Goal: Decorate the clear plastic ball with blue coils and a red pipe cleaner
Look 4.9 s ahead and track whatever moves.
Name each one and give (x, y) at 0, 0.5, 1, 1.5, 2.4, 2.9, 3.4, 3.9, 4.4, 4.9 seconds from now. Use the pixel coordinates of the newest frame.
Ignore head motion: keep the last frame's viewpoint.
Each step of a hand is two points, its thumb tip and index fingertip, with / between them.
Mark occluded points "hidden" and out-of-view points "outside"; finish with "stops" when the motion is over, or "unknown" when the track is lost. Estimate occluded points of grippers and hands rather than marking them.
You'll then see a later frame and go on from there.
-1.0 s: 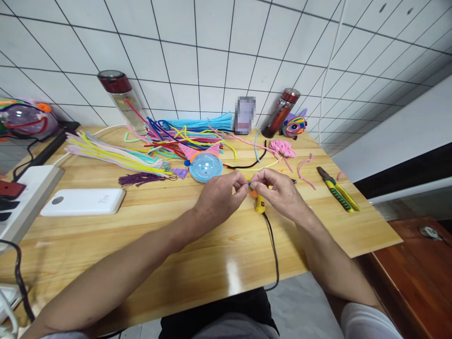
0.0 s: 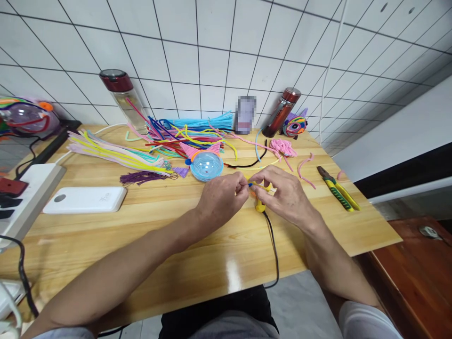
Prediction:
right hand: (257, 184)/(251, 185) (252, 182)/(255, 186) (248, 177)/(250, 181) (256, 186)/(251, 188) (251, 178)/(254, 181) (257, 174)/(256, 174) (255, 185)/(254, 189) (252, 176)/(253, 178) (253, 177)/(253, 175) (254, 183)/(253, 188)

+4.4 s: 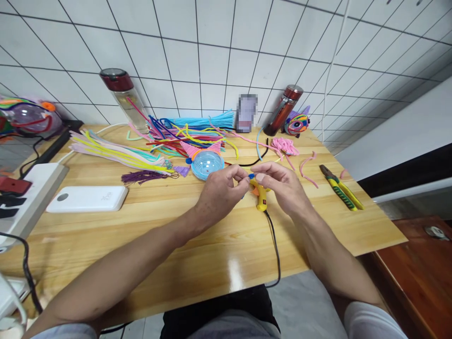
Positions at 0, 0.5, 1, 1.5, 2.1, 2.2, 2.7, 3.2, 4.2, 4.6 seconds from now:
right hand: (254, 176)/(254, 174) (256, 182)/(254, 187) (253, 176)/(255, 178) (259, 180)/(254, 182) (256, 182)/(257, 185) (255, 180)/(256, 183) (251, 175)/(255, 179) (261, 180)/(257, 180) (253, 176)/(254, 179) (252, 179)/(252, 179)

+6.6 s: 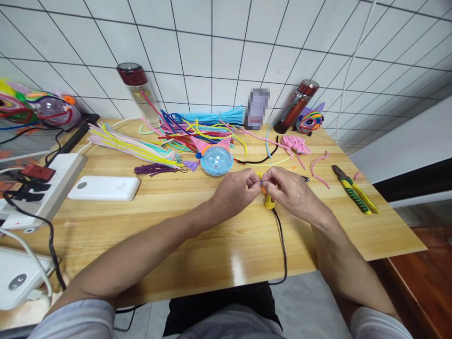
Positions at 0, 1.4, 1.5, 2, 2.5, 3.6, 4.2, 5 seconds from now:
left hand: (255, 185)/(255, 187) (253, 185)/(254, 188) (257, 183)/(257, 187) (260, 177)/(258, 181) (253, 184)/(255, 187) (256, 180)/(255, 181) (267, 178)/(261, 179) (257, 186)/(257, 188)
right hand: (267, 183)/(267, 187) (267, 182)/(265, 186) (268, 180)/(268, 183) (263, 175)/(267, 178) (267, 185)/(268, 187) (264, 177)/(264, 176) (265, 172)/(266, 178) (268, 183)/(267, 185)

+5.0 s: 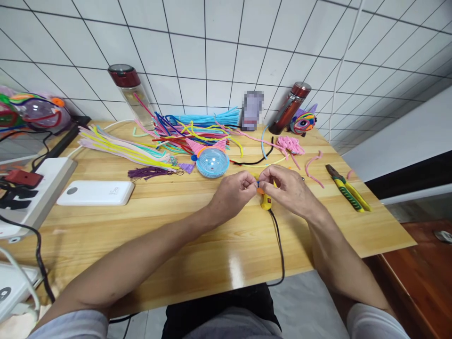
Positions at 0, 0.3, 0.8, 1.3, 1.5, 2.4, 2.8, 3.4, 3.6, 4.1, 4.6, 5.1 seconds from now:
blue pipe cleaner coil: (258, 183) (258, 178) (255, 174) (258, 177) (258, 175) (256, 174) (258, 183) (258, 179) (256, 175) (254, 172) (257, 179) (257, 179)
left hand: (254, 187)/(254, 190) (258, 180)/(256, 183) (255, 177)/(252, 180) (258, 180)/(254, 183) (255, 179)/(255, 180) (256, 179)/(254, 181) (254, 187)/(253, 191) (259, 182)/(256, 184) (258, 180)/(255, 180) (254, 175)/(249, 175) (255, 185)/(252, 186) (256, 182)/(255, 186)
right hand: (264, 184)/(263, 186) (263, 178)/(265, 183) (257, 173)/(259, 179) (259, 179)/(264, 183) (261, 176)/(264, 180) (259, 175)/(262, 181) (264, 182)/(262, 182) (261, 178)/(262, 181) (256, 176)/(259, 178) (263, 168)/(261, 168) (260, 179)/(258, 181) (257, 178)/(258, 182)

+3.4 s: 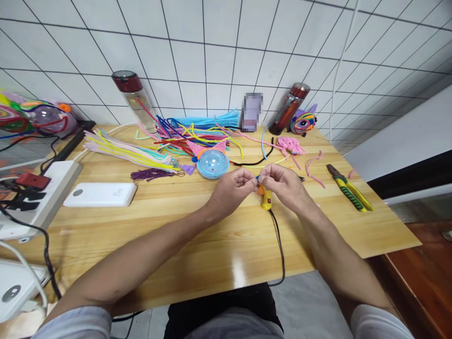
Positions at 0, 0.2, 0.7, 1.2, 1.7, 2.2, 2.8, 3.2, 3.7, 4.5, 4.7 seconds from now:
blue pipe cleaner coil: (257, 179) (255, 175) (253, 172) (256, 179) (256, 180) (256, 177) (256, 176) (256, 177) (257, 177) (251, 170) (253, 171)
left hand: (258, 182)/(255, 185) (257, 181)/(253, 180) (253, 176)/(248, 176) (254, 185)/(251, 186) (255, 182)/(254, 186) (258, 179)/(254, 182) (254, 179)/(252, 181) (252, 174)/(252, 175) (256, 178)/(252, 180) (252, 171)/(246, 176) (254, 174)/(248, 176)
right hand: (260, 178)/(261, 182) (255, 176)/(258, 179) (261, 168)/(260, 168) (259, 180)/(257, 181) (256, 178)/(257, 182) (257, 176)/(258, 179) (259, 178)/(260, 180) (261, 179)/(263, 180) (261, 179)/(262, 182) (254, 174)/(256, 179) (255, 173)/(257, 177)

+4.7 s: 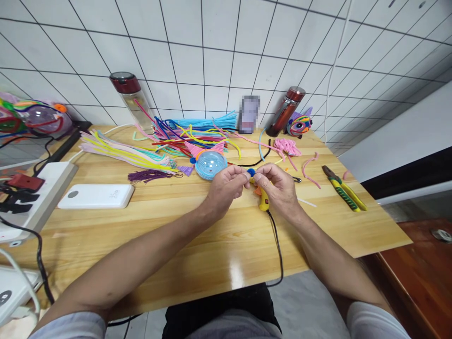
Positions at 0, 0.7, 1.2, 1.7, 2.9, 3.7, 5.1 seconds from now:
blue pipe cleaner coil: (251, 172) (253, 176) (256, 177) (255, 181) (256, 179) (251, 174) (250, 179)
left hand: (252, 175)/(246, 177) (254, 180)/(249, 181) (257, 183)/(253, 172) (257, 186)/(261, 179) (257, 184)/(261, 177) (255, 177)/(249, 176) (248, 182)/(247, 186)

